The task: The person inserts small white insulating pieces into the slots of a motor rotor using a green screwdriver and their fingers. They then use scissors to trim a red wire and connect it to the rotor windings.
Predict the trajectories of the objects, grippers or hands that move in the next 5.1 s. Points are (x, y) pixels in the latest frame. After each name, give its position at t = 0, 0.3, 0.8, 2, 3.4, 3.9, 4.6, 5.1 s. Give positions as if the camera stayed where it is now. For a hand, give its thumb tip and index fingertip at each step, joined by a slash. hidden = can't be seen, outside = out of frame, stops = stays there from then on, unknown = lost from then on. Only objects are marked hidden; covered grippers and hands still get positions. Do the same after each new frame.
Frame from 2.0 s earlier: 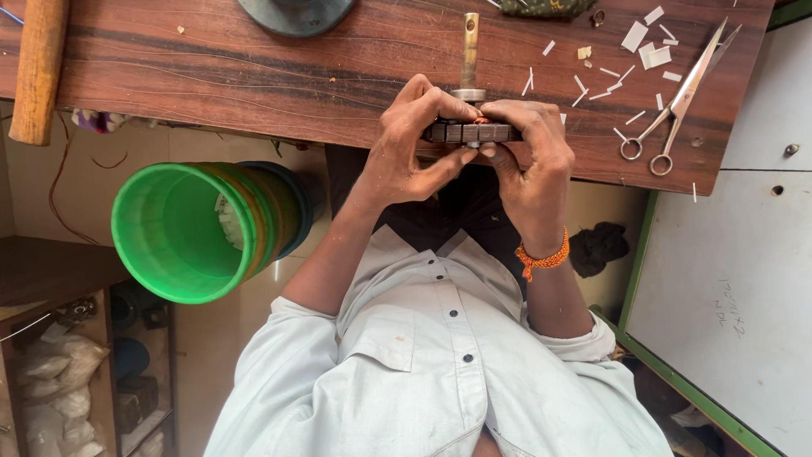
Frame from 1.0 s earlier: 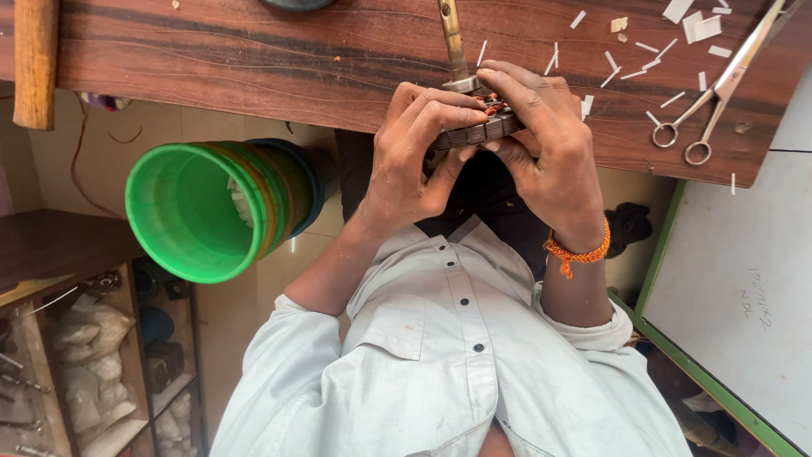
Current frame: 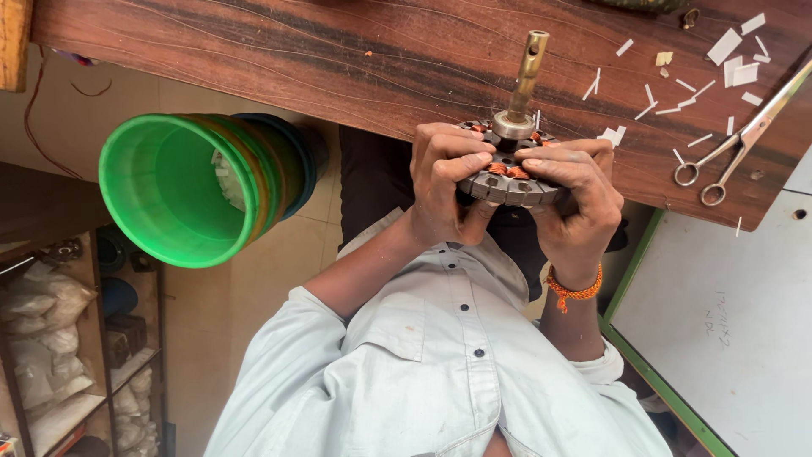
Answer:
motor rotor with copper windings and shaft: (510, 171) (518, 168) (525, 141) (498, 151) (514, 106) (515, 100) (516, 105) (535, 99)
green-handled screwdriver: hidden hidden hidden outside hidden (666, 157) (621, 146) (633, 175)
left hand: (508, 192)/(484, 157) (516, 188)/(490, 156) (520, 167)/(532, 123) (501, 150)/(496, 116) (522, 123)/(522, 79) (517, 122)/(517, 83) (528, 127)/(535, 83) (538, 116)/(549, 79)
right hand: (506, 186)/(529, 164) (514, 180)/(539, 160) (534, 153)/(554, 120) (506, 155)/(517, 118) outside/(809, 64) (639, 154)/(772, 124) (592, 128)/(687, 85) (599, 155)/(655, 136)

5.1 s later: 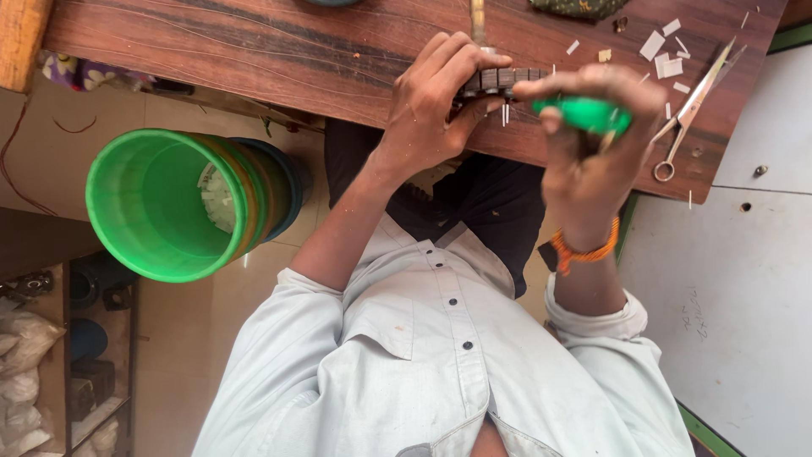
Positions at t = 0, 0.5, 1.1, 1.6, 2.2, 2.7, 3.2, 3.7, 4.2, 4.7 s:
motor rotor with copper windings and shaft: (495, 84) (486, 132) (493, 141) (497, 134) (496, 130) (502, 135) (499, 133) (499, 125) (503, 125) (479, 127)
green-handled screwdriver: (577, 112) (577, 214) (594, 199) (605, 183) (600, 168) (584, 184) (579, 195) (579, 152) (614, 130) (631, 128)
left hand: (499, 101)/(504, 63) (488, 156)/(495, 112) (493, 168)/(508, 134) (494, 161)/(513, 127) (495, 159)/(511, 123) (504, 161)/(520, 130) (503, 160)/(518, 128) (508, 150)/(517, 116) (508, 151)/(517, 118) (478, 162)/(476, 91)
right hand: (549, 108)/(591, 82) (552, 201)/(582, 184) (568, 190)/(611, 182) (580, 182)/(624, 166) (573, 162)/(611, 148) (528, 168)/(551, 149) (529, 154)/(544, 157) (533, 127)/(543, 125) (547, 120)/(566, 117) (576, 122)/(589, 110)

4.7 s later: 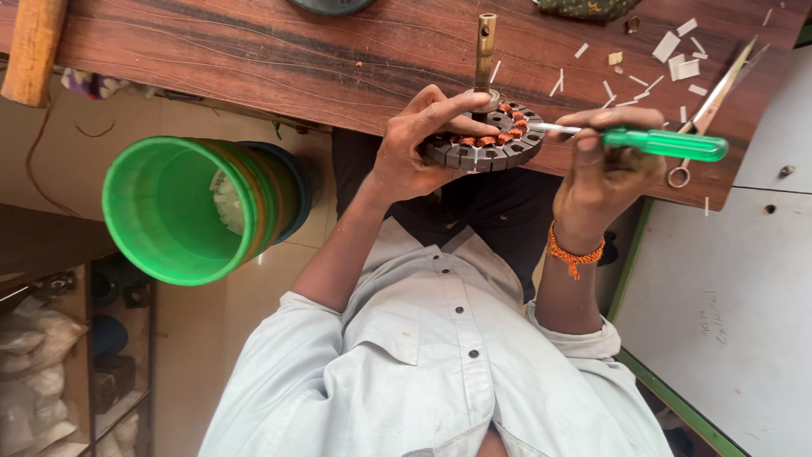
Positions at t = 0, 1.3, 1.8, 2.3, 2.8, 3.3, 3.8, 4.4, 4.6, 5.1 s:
motor rotor with copper windings and shaft: (483, 137) (480, 120) (490, 130) (498, 123) (500, 112) (502, 127) (510, 119) (488, 126) (491, 134) (508, 127)
green-handled screwdriver: (641, 140) (585, 59) (627, 57) (634, 48) (637, 20) (645, 35) (637, 40) (611, 13) stops
left hand: (483, 172)/(480, 102) (473, 140)/(477, 108) (474, 164)/(464, 122) (478, 143)/(477, 121) (486, 146)/(491, 108) (499, 161)/(488, 106) (484, 140)/(491, 113) (464, 148)/(485, 142) (471, 160)/(489, 159) (487, 165)/(512, 100)
right hand: (583, 133)/(597, 120) (527, 49)/(542, 46) (581, 49)/(581, 44) (588, 39)/(590, 38) (594, 15)/(591, 11) (612, 28)/(610, 20) (606, 65)/(606, 59) (540, 88)/(538, 57) (509, 100)/(503, 76) (542, 101)/(535, 95)

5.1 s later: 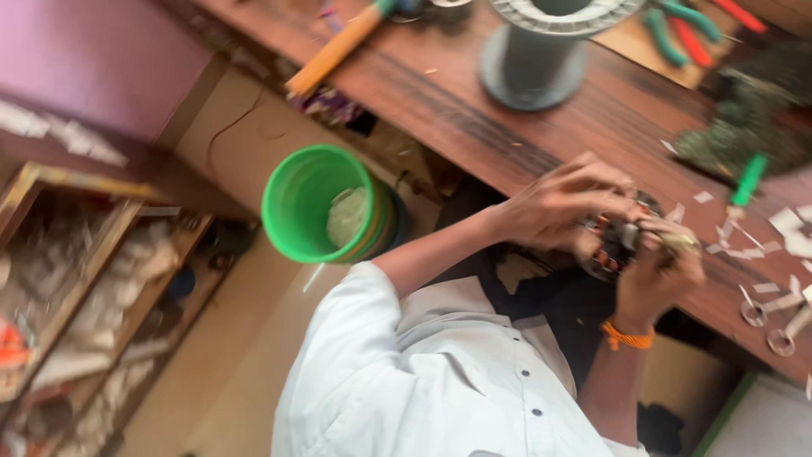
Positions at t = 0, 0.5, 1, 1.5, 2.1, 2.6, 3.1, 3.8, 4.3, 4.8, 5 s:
motor rotor with copper windings and shaft: (619, 236) (758, 296) (778, 325) (683, 234) (607, 141) stops
dark green patterned cloth: (749, 121) (701, 125) (671, 128) (632, 141) (617, 182) stops
right hand: (656, 227)/(650, 223) outside outside (767, 239)/(735, 227) (631, 134)/(628, 124) (709, 195)/(717, 183) (753, 180)/(746, 173) (780, 192)/(764, 195) (803, 210)/(789, 210) unknown

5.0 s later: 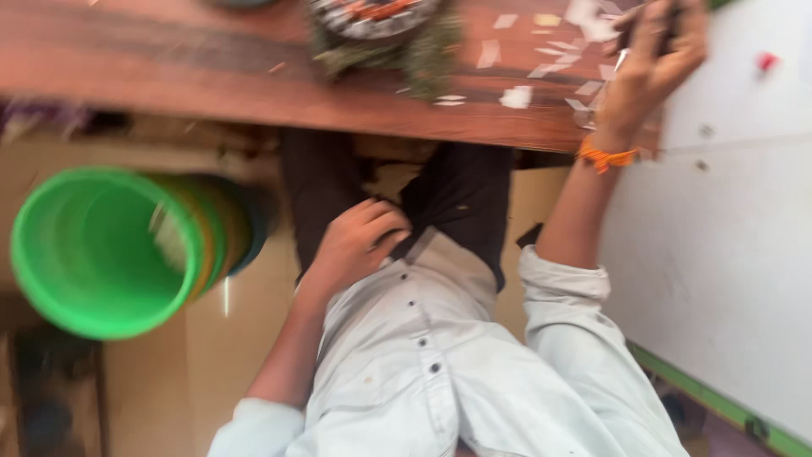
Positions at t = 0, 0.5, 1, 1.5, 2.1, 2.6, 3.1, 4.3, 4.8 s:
small bunch of white insulating pieces: (516, 96) (516, 96) (501, 137) (448, 198) (436, 207) (436, 205) (496, 254) (472, 205) (477, 113)
left hand: (404, 236)/(401, 230) (432, 237)/(429, 231) (406, 230)/(405, 224) (445, 205)/(446, 183) (434, 206)/(432, 202) (433, 213)/(424, 211) (379, 129)/(370, 128) outside (355, 52)/(331, 14)
right hand: (654, 10)/(648, 1) (660, 79)/(647, 80) (496, 158)/(506, 135) (462, 189)/(461, 187) (444, 202)/(449, 206) (437, 201)/(436, 200) (495, 236)/(492, 238) (484, 200)/(477, 203) (493, 109)/(488, 104)

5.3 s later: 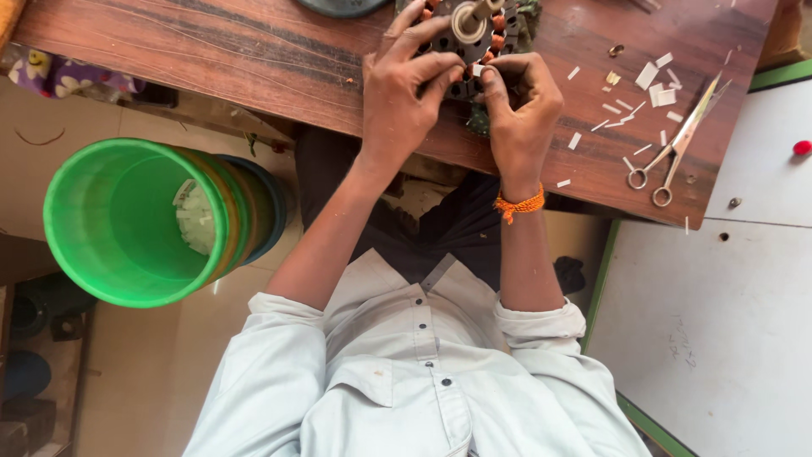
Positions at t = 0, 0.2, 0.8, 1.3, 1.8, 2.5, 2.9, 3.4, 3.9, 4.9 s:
left hand: (459, 73)/(461, 65) (453, 74)/(455, 64) (450, 86)/(456, 76) (442, 92)/(450, 84) (446, 95)/(452, 86) (419, 77)/(423, 70) (323, 68)/(334, 63) (466, 149)/(484, 134) (472, 79)/(478, 70) (492, 77)/(480, 65)
right hand: (486, 68)/(490, 65) (477, 83)/(481, 79) (469, 82)/(479, 79) (468, 74)/(468, 69) (473, 70)/(483, 40) (455, 108)/(462, 100) (541, 92)/(536, 90) (519, 83)/(510, 92) (496, 98)/(495, 94) (536, 87)/(526, 92)

